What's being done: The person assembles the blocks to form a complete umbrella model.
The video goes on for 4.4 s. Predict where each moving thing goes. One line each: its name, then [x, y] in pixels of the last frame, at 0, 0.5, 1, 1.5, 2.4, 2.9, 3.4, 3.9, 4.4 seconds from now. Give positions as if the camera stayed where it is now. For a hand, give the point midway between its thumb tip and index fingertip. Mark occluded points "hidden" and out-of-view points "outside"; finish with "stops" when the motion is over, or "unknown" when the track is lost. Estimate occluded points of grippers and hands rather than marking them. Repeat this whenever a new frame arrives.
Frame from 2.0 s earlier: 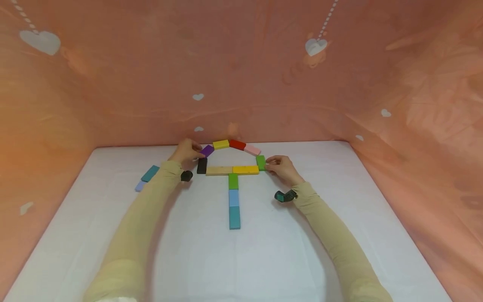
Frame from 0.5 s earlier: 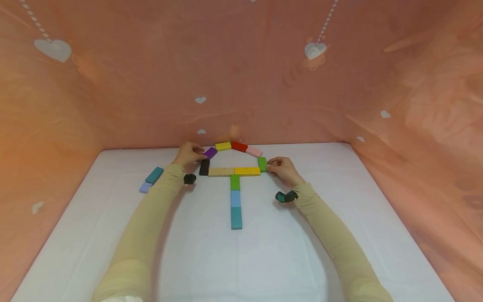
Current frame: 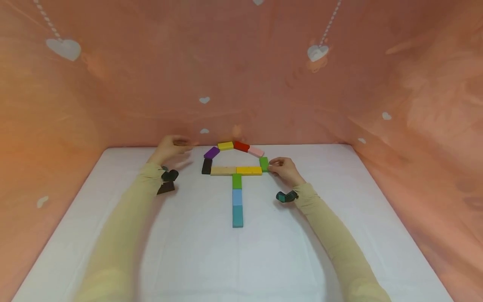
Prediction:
dark gray block: [166, 188] [166, 188] [166, 188] [166, 192] [171, 196] [184, 199] [205, 214] [220, 234] [227, 238]
left hand: [187, 144] [164, 167] [162, 184] [160, 189] [165, 195] [178, 200] [200, 214] [215, 233] [223, 238]

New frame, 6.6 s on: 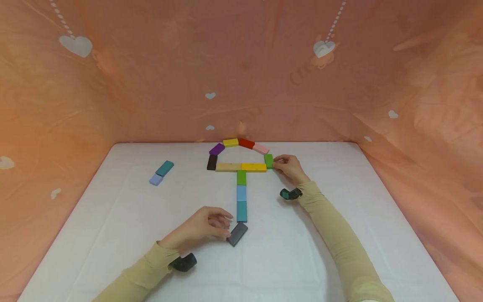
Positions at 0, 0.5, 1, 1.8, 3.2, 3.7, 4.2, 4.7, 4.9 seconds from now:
teal block: [165, 169] [165, 169] [165, 169] [165, 167] [173, 164] [184, 171] [198, 184] [208, 201] [211, 209]
left hand: [227, 226] [190, 180] [163, 166] [163, 165] [170, 162] [184, 166] [195, 182] [206, 200] [208, 207]

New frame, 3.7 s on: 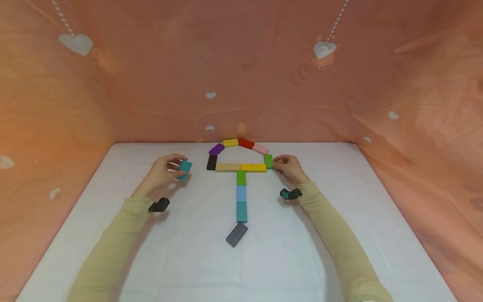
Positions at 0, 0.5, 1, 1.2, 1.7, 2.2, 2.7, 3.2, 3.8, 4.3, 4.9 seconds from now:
teal block: [184, 171] [197, 185] [208, 202] [210, 210] [213, 221] [213, 226] [211, 229] [212, 230] [213, 233] stops
left hand: [183, 166] [195, 182] [206, 200] [208, 208] [210, 218] [213, 223] [210, 228] stops

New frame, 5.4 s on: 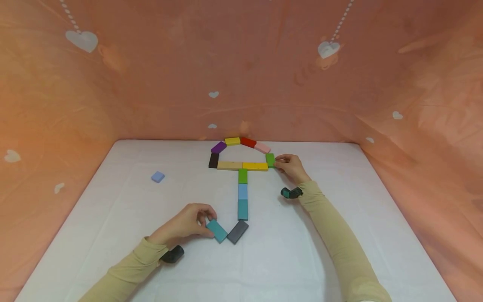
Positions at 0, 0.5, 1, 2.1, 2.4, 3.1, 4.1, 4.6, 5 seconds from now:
small light blue square block: [158, 177] [158, 177] [158, 177] [158, 176] [157, 177] [177, 182] [202, 204] [206, 210] [209, 213]
left hand: [212, 228] [196, 205] [166, 176] [155, 176] [155, 177] [175, 181] [200, 205] [204, 211] [207, 214]

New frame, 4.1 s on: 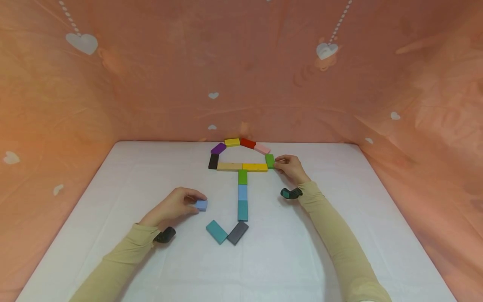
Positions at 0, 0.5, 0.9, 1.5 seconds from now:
small light blue square block: [202, 205] [206, 211] [208, 214] [209, 215]
left hand: [200, 206] [204, 212] [207, 215] [208, 216]

